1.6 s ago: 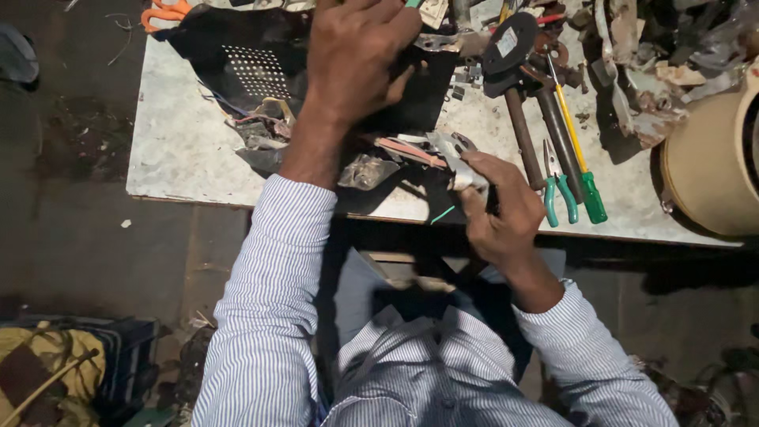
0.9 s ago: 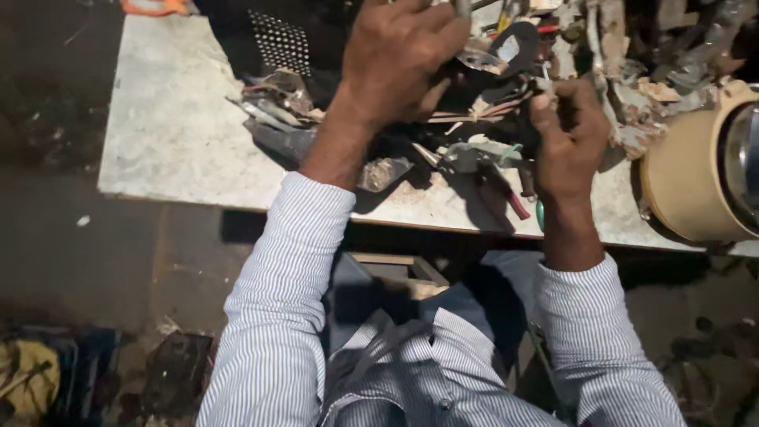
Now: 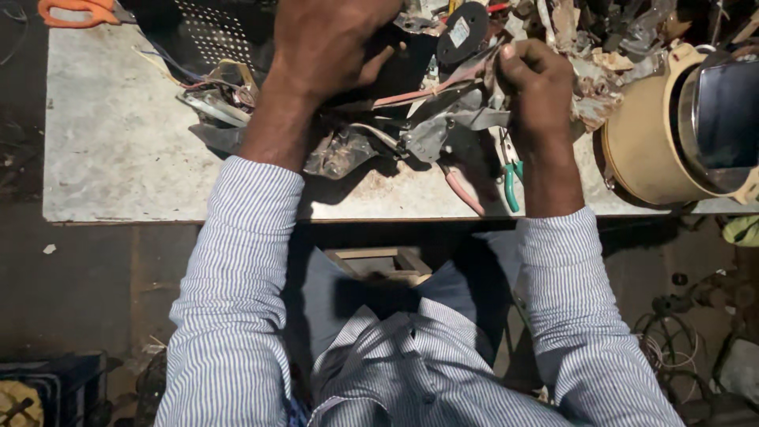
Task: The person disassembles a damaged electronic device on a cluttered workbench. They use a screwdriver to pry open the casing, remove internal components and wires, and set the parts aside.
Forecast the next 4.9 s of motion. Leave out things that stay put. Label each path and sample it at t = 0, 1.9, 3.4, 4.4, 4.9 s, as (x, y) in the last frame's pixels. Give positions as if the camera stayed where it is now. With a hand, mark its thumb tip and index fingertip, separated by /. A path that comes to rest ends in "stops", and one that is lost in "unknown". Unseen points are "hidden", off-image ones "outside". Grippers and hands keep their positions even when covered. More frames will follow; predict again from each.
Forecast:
black metal casing with silver bracket and wires: (251, 71) (255, 64) (290, 104) (297, 104) (301, 102)
left hand: (385, 45)/(388, 14) (408, 69)/outside (446, 133)/(444, 133) (461, 150)/(453, 141) (466, 145)/(454, 136)
right hand: (505, 54)/(503, 67) (520, 134)/(515, 134) (515, 157)/(512, 151) (472, 176)/(500, 152) (480, 172)/(518, 151)

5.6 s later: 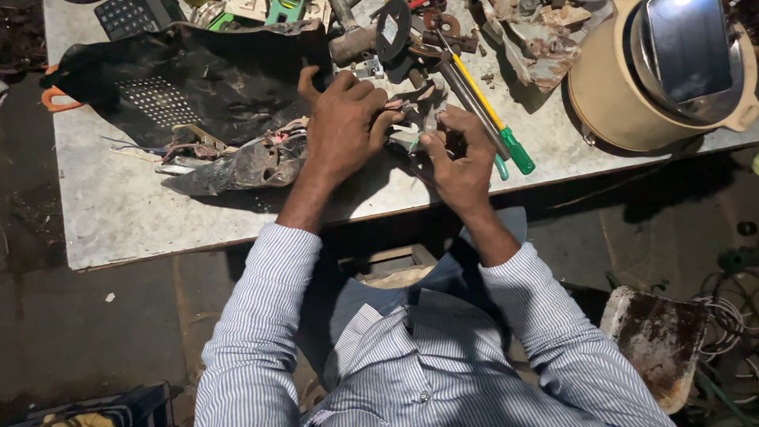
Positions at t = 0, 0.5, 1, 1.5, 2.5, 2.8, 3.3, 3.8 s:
black metal casing with silver bracket and wires: (225, 109) (224, 108) (220, 117) (221, 109) (268, 104) (260, 108) (245, 117) (246, 125)
left hand: (400, 113)/(387, 108) (411, 118)/(381, 109) (407, 114)/(382, 105) (387, 116)/(381, 107) (381, 63)/(349, 48) (338, 71)/(331, 50) (329, 110)/(317, 100) (325, 145)/(299, 109)
right hand: (425, 136)/(442, 118) (423, 136)/(453, 109) (421, 139)/(450, 100) (430, 137)/(453, 102) (443, 134)/(460, 110) (432, 151)/(451, 123) (421, 189)/(441, 164) (390, 162)/(404, 134)

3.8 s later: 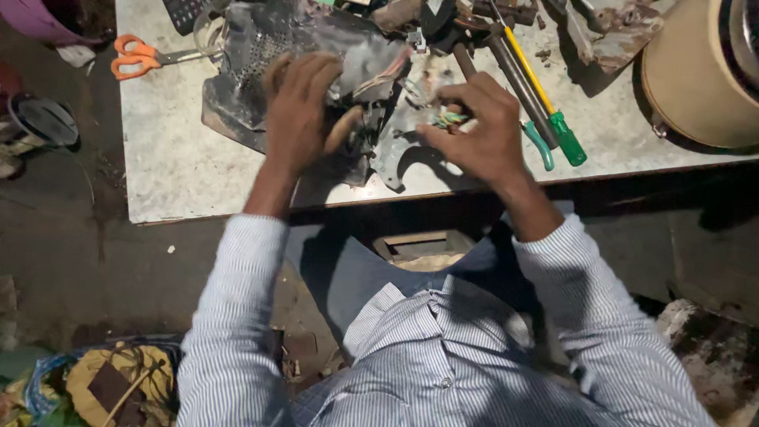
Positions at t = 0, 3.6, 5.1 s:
black metal casing with silver bracket and wires: (285, 83) (211, 103) (249, 88)
left hand: (360, 109)/(336, 70) (119, 96)/(127, 84) (204, 96)/(138, 84)
right hand: (425, 128)/(440, 98) outside (275, 166)/(301, 147)

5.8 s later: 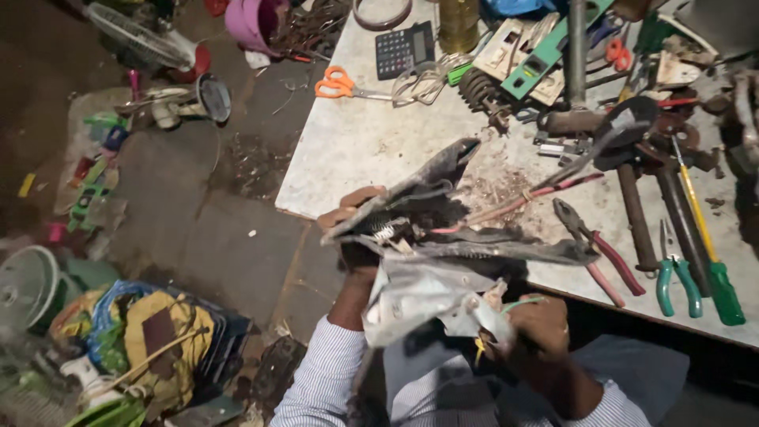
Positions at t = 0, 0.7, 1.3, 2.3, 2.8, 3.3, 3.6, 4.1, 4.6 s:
black metal casing with silver bracket and wires: (439, 225) (477, 250) (484, 254) (413, 187) (400, 205) (404, 204) (408, 211) (404, 213) (421, 214)
left hand: (372, 210)/(374, 193) (438, 280)/(429, 254) (448, 289)/(436, 264) (370, 201)/(307, 150) (268, 178)/(296, 121) (272, 162)/(313, 153) (285, 158)/(314, 159) (282, 173)/(312, 150) (393, 129)/(335, 74)
right hand: (489, 330)/(501, 320) (551, 313)/(594, 326) (603, 327)/(629, 321) unknown

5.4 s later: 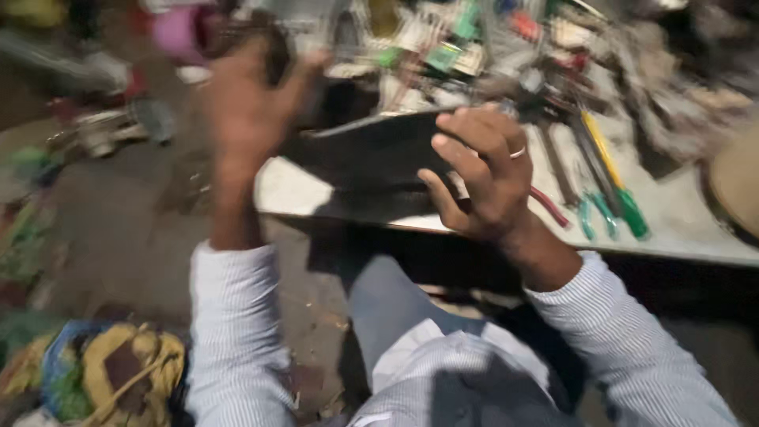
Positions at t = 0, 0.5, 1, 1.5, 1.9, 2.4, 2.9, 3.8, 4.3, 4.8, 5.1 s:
black metal casing with silver bracket and wires: (362, 145) (376, 135) (380, 144) (372, 140) (365, 145) (364, 142) (362, 138) (359, 130) (374, 133) (373, 126) (394, 130)
red-handled pliers: (541, 202) (521, 185) (584, 155) (445, 52) (401, 80) (403, 72) (402, 74) (402, 97) (412, 75) (581, 164) (539, 193)
left hand: (319, 58)/(274, 67) (291, 60)/(268, 51) (319, 46)/(293, 59) (317, 43)/(284, 38) (317, 43)/(281, 41) (316, 43)/(290, 38) (314, 44)/(275, 31) (318, 59)/(288, 57) (314, 44)/(288, 43) (301, 49)/(274, 54) (307, 50)/(284, 61)
right hand: (433, 166)/(449, 137) (528, 211)/(547, 195) (582, 181)/(575, 180) (509, 47)/(521, 33) (449, 77)/(431, 61) (451, 67)/(444, 59) (458, 73)/(430, 57) (441, 86)/(400, 67) (453, 55)/(409, 40) (579, 183)/(596, 151) (530, 219)/(559, 190)

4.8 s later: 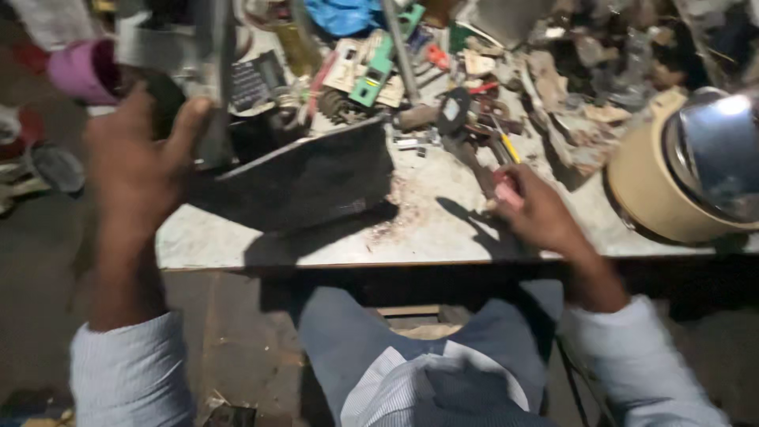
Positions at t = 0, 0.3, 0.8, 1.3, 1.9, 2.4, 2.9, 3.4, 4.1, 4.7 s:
black metal casing with silver bracket and wires: (291, 172) (313, 172) (302, 187) (300, 180) (298, 183) (289, 183) (286, 187) (280, 187) (288, 186) (291, 186)
red-handled pliers: (492, 180) (465, 208) (460, 213) stops
yellow screwdriver with green handle: (510, 148) (510, 148) (510, 148) (530, 177) (449, 142) (386, 134) (409, 105) (436, 83) (440, 68) (441, 71)
left hand: (204, 108)/(176, 114) (210, 108)/(188, 120) (201, 111)/(192, 119) (165, 94)/(181, 114) (156, 124)/(153, 124) (156, 122)/(148, 121) (163, 120)/(146, 122) (158, 120)/(142, 121) (158, 119)/(145, 117) (162, 122)/(152, 119)
right hand: (492, 198)/(502, 169) (460, 233)/(481, 204) (534, 215)/(554, 204) (555, 213)/(562, 215) (574, 205)/(536, 158) (505, 167)/(463, 128) (516, 102)/(484, 87) (515, 67)/(522, 68) (530, 68)/(532, 55) (542, 61)/(541, 43)

